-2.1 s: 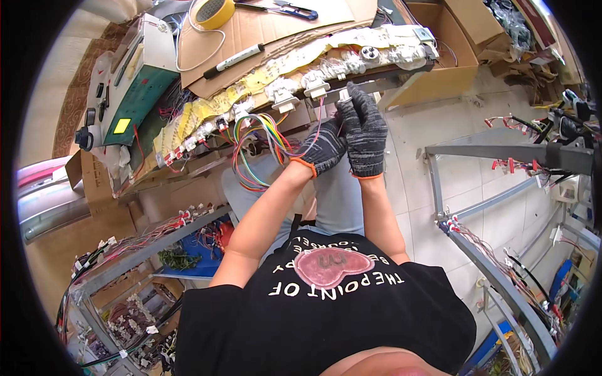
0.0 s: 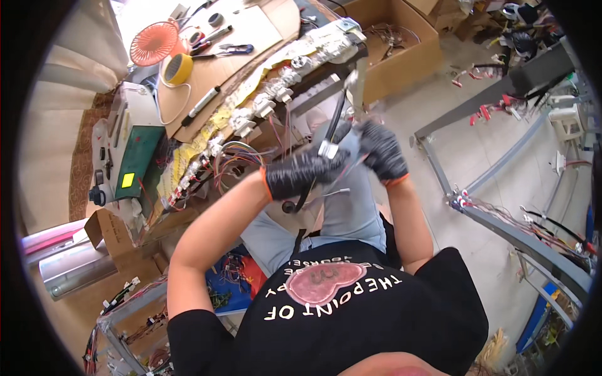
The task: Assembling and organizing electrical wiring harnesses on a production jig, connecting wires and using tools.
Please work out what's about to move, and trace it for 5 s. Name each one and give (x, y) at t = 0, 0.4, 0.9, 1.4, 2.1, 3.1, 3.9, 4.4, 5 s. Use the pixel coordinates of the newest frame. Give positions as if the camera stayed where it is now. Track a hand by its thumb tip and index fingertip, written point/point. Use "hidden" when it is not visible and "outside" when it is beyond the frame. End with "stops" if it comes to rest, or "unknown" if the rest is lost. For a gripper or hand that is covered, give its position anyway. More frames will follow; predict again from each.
multicolored wiring harness with white connectors: (243, 164) (250, 171) (263, 172) (263, 171) (263, 173) (264, 171) (264, 174) stops
left hand: (345, 163)/(353, 143) (377, 133)/(380, 139) (360, 150)/(368, 143) (349, 143)/(357, 131) (341, 135)/(340, 116) (342, 143)/(342, 123) (350, 129)/(352, 112) (345, 128)/(342, 114) (341, 131)/(323, 121)
right hand: (358, 150)/(353, 146) (399, 152)/(366, 142) (410, 78)/(393, 74) (388, 62)/(385, 53) (375, 50)/(367, 57) (352, 64)/(345, 69) (341, 79)/(340, 74) (343, 69)/(339, 73) (343, 65)/(338, 72)

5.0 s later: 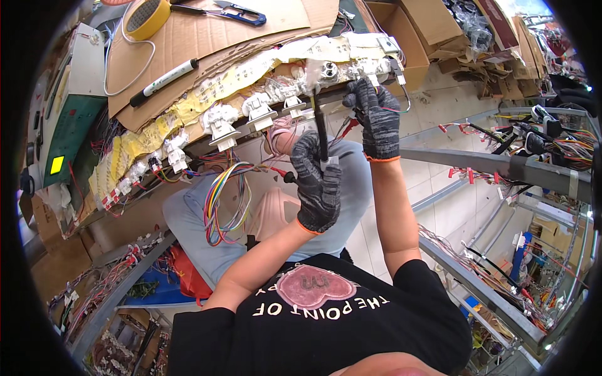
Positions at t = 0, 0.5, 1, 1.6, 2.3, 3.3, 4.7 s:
multicolored wiring harness with white connectors: (231, 193) (232, 194) (233, 195) (233, 196) (265, 166) (281, 172) (246, 195)
left hand: (337, 160)/(316, 140) (318, 173)/(319, 159) (334, 167)/(336, 148) (352, 162)/(353, 142) (229, 232)/(232, 224) (174, 211)/(181, 206) (141, 186)/(138, 185)
right hand: (361, 83)/(351, 88) (383, 129)/(383, 118) (331, 108)/(325, 104) (353, 88)/(354, 69) (360, 71)/(355, 44) (361, 68)/(361, 41) (358, 73)/(356, 44)

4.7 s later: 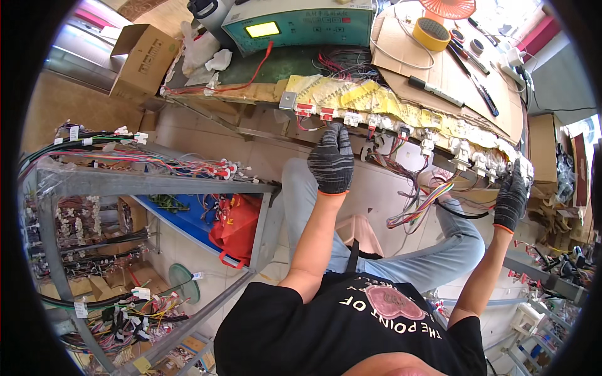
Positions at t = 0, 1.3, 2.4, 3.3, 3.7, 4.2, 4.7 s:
multicolored wiring harness with white connectors: (420, 204) (419, 199) (413, 199) (409, 210) (417, 207) stops
left hand: (342, 130)/(337, 127) (344, 125)/(333, 117) (339, 126)/(333, 120) (345, 127)/(339, 122) (345, 128)/(338, 121) (346, 124)/(347, 123) (347, 123)/(349, 123)
right hand: (510, 177)/(517, 160) (508, 169)/(515, 153) (496, 191)/(513, 167) (411, 191)/(408, 172) (433, 176)/(431, 161) (434, 165)/(431, 155) (434, 164)/(431, 154)

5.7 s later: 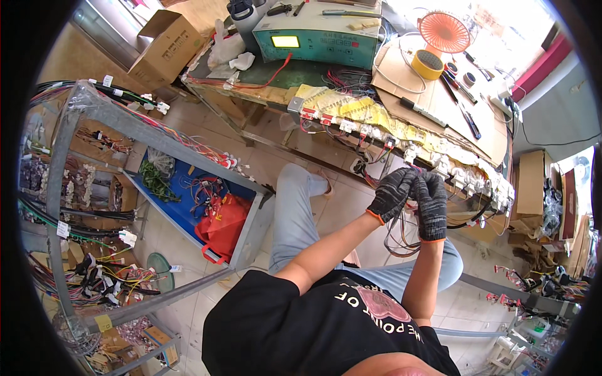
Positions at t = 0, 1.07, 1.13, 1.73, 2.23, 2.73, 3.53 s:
multicolored wiring harness with white connectors: (403, 218) (415, 219) (404, 214) (415, 220) (406, 216) (407, 212) (395, 213)
white marker with black cap: (423, 112) (423, 112) (423, 112) (423, 112) (427, 113) (445, 143) (426, 137)
left hand: (409, 174)/(415, 174) (415, 169)/(421, 170) (403, 170)/(409, 171) (418, 172)/(422, 175) (419, 126)/(419, 118) (381, 176)/(379, 159) (388, 149)/(391, 135)
right hand: (418, 179)/(416, 176) (484, 215)/(493, 209) (479, 211)/(487, 200) (498, 206)/(492, 202) (493, 219)/(495, 217) (416, 137)/(422, 144) (405, 133)/(407, 125)

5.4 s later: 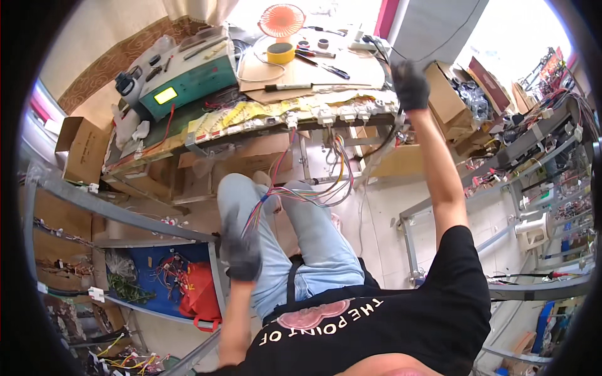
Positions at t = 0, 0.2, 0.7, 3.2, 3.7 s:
multicolored wiring harness with white connectors: (315, 193) (324, 200) (397, 277) hidden hidden
left hand: (244, 237)/(227, 222) (290, 220)/(282, 202) (340, 307)/(337, 303) unknown
right hand: (392, 71)/(398, 65) (422, 94)/(403, 88) (361, 183)/(358, 177) (333, 123)/(328, 119) (335, 160)/(328, 160)

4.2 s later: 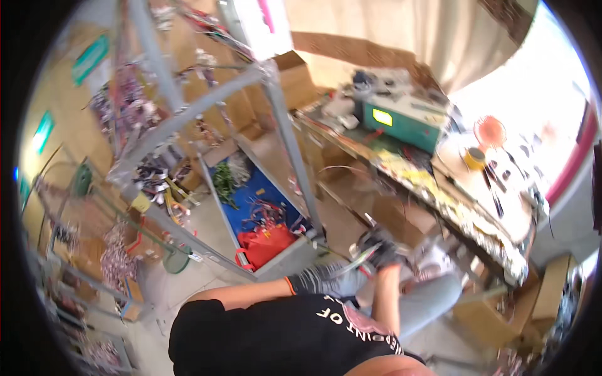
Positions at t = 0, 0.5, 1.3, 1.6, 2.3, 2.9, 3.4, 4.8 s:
multicolored wiring harness with red and white connectors: (356, 263) (411, 260) (366, 283) (336, 298) (323, 253) (327, 247) (335, 253) (355, 252)
left hand: (338, 278)/(344, 271) (338, 220)/(345, 210) (342, 249)/(343, 247) (342, 230)/(352, 223) (320, 233)/(334, 228) (322, 224)/(338, 225) (333, 230)/(351, 231) (353, 227)/(366, 225)
right hand: (382, 227)/(383, 233) (543, 291)/(539, 283) (365, 285)/(384, 273) (304, 271)/(315, 254) (384, 187)/(381, 187) (383, 181)/(382, 180) (384, 202)/(383, 200) (393, 194)/(395, 190)

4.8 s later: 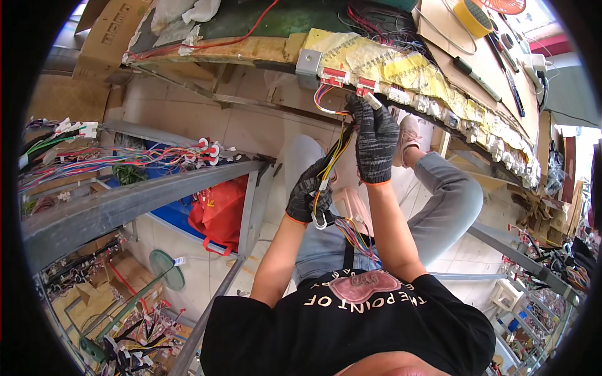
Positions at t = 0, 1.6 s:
multicolored wiring harness with red and white connectors: (348, 232) (361, 239)
left hand: (315, 181)/(327, 158) (322, 182)/(341, 155)
right hand: (360, 108)/(358, 96) (387, 126)/(390, 111)

